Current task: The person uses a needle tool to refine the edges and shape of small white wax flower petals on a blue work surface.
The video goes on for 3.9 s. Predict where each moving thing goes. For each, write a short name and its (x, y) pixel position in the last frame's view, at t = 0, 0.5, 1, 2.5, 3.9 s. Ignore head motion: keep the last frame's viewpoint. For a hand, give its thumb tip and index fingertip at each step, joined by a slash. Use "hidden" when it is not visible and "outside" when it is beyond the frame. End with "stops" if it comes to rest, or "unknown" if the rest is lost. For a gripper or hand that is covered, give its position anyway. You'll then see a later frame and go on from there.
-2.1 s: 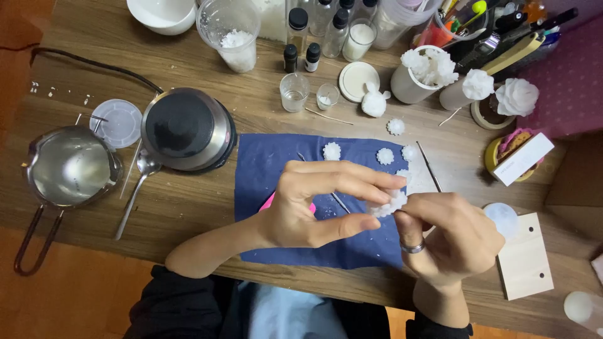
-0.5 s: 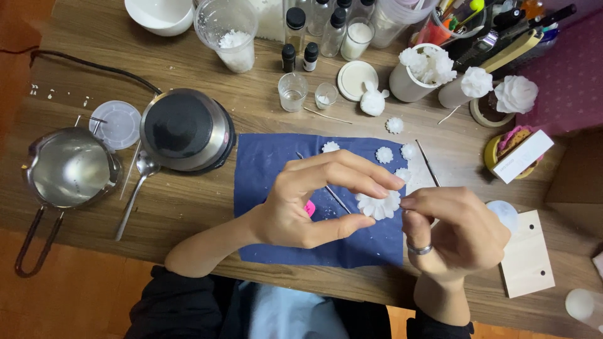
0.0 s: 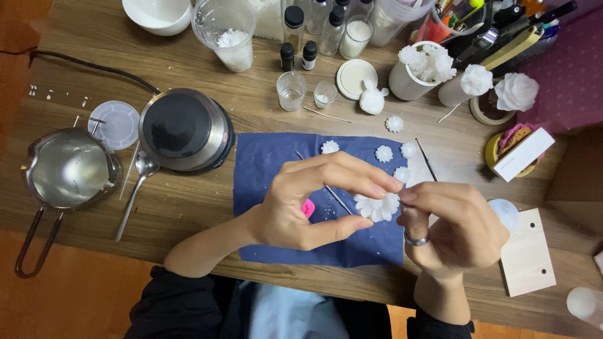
white wax flower: (377, 204) (365, 199) (369, 192) (367, 202) hidden
flat metal craft blade: hidden (392, 205) (388, 220) (384, 220) (425, 198)
left hand: (376, 222)/(379, 196) (373, 216)/(368, 195) (360, 202)/(369, 189) (362, 199)/(373, 200) (322, 139)/(322, 147)
right hand: (414, 211)/(411, 198) (404, 210)/(406, 204) (393, 224)/(399, 215) (388, 220)/(392, 213) (436, 194)/(415, 207)

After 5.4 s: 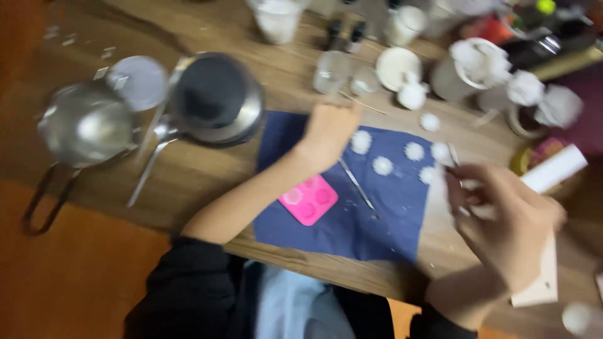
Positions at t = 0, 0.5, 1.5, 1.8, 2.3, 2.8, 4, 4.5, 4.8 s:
flat metal craft blade: (450, 170) (477, 154) (489, 158) (484, 156) (453, 157) (412, 187) (402, 186) (365, 189) (376, 179)
left hand: (345, 118)/(351, 116) (338, 137)/(334, 127) (397, 123)/(395, 121) (401, 127)/(408, 112) (492, 286)/(513, 292) (389, 209)/(411, 216) (333, 142)/(335, 147) (345, 168)/(347, 166) (353, 186)/(356, 186)
right hand: (456, 172)/(454, 175) (489, 165)/(486, 166) (502, 168)/(492, 160) (499, 168)/(489, 161) (478, 173)/(462, 166) (418, 193)/(414, 194) (420, 167)/(417, 168) (380, 181)/(380, 185) (382, 179)/(384, 182)

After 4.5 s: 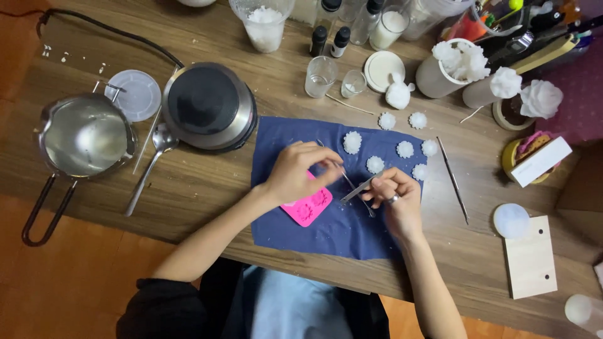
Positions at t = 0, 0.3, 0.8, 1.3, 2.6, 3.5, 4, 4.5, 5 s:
white wax flower: (375, 165) (375, 165) (375, 165) (375, 165) (375, 165) (375, 165) (375, 165) (374, 163) (395, 160)
flat metal craft blade: (360, 188) (370, 178) (372, 178) (364, 179) (467, 151) (488, 159) (463, 151) (455, 153) (439, 155)
left hand: (339, 167)/(340, 164) (347, 185)/(350, 184) (343, 167)/(345, 168) (337, 171)/(344, 172) (372, 167)/(374, 162) (419, 128)/(423, 119) (369, 169)/(379, 153) (366, 169)/(375, 155) (395, 162)/(395, 153)
right hand: (374, 179)/(374, 184) (376, 177)/(378, 180) (379, 181)/(381, 181) (373, 183)/(376, 183) (487, 153)/(484, 156) (510, 155)/(505, 158) (487, 149)/(482, 149) (477, 149)/(473, 150) (457, 149)/(456, 151)

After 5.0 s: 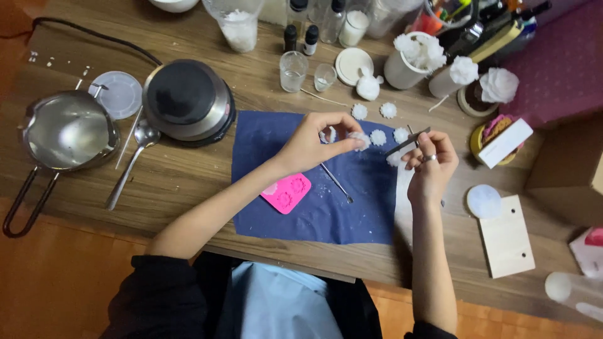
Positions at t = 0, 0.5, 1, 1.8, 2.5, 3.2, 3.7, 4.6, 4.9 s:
white wax flower: (359, 140) (372, 123) (371, 158) (375, 162) (372, 167) (379, 181) (379, 188) (368, 174) (369, 177)
flat metal craft blade: (408, 142) (454, 153) (423, 161) (425, 164) (410, 165) (407, 174) (401, 174) (398, 184) (396, 183)
left hand: (361, 144)/(361, 136) (375, 131)/(378, 117) (381, 176)/(381, 156) (380, 175)/(385, 158) (372, 176)/(373, 151) (381, 185)/(376, 169) (378, 191)/(381, 172) (376, 171)/(383, 160) (377, 173)/(384, 164)
right hand: (423, 135)/(423, 138) (480, 145)/(481, 151) (415, 176)/(418, 169) (412, 181)/(414, 176) (398, 189)/(400, 179) (394, 202)/(403, 191) (387, 204)/(400, 190) (411, 184)/(400, 178) (406, 181)/(401, 177)

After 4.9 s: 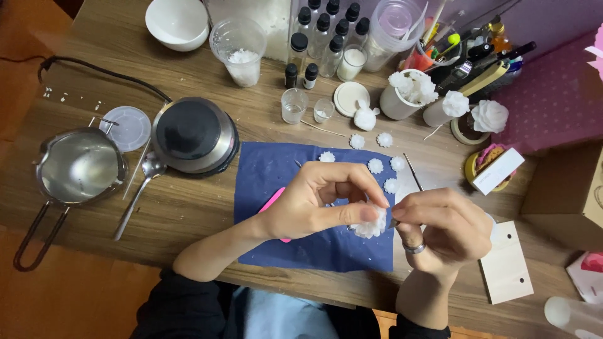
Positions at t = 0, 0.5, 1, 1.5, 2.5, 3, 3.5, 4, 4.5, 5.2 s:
white wax flower: (368, 220) (368, 221) (369, 224) (369, 224) (363, 200) (369, 194) (368, 198) (370, 204) stops
flat metal craft blade: (394, 222) (394, 222) (394, 223) (391, 223) (408, 209) (420, 203) (419, 203) (404, 219) (397, 215) (395, 214)
left hand: (376, 215)/(382, 206) (380, 214)/(389, 203) (380, 215)/(389, 204) (381, 212)/(390, 205) (378, 212)/(383, 191) (375, 201)/(383, 195) (378, 210)/(377, 198) (379, 214)/(382, 201) (375, 210)/(383, 187) (376, 211)/(385, 191)
right hand: (403, 222)/(399, 216) (389, 216)/(393, 221) (391, 217)/(393, 221) (390, 218)/(392, 223) (413, 214)/(412, 210) (414, 213)/(418, 209) (403, 224)/(409, 216) (419, 216)/(417, 211) (398, 212)/(402, 207) (393, 212)/(397, 211)

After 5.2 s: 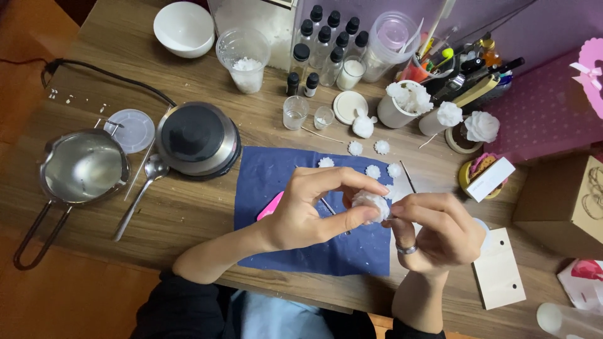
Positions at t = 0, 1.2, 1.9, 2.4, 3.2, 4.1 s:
white wax flower: (371, 206) (372, 206) (373, 214) (373, 217) (371, 218) (228, 205)
flat metal craft blade: (393, 216) (418, 206) (408, 211) (404, 211) (408, 215) (384, 249)
left hand: (375, 210)/(384, 191) (379, 212)/(383, 194) (379, 220)/(380, 203) (380, 223)/(384, 205) (377, 223)/(378, 206) (228, 204)/(230, 196)
right hand: (391, 213)/(395, 213) (413, 217)/(412, 213) (406, 232)/(406, 222) (403, 235)/(404, 219) (405, 235)/(406, 220) (399, 240)/(393, 245)

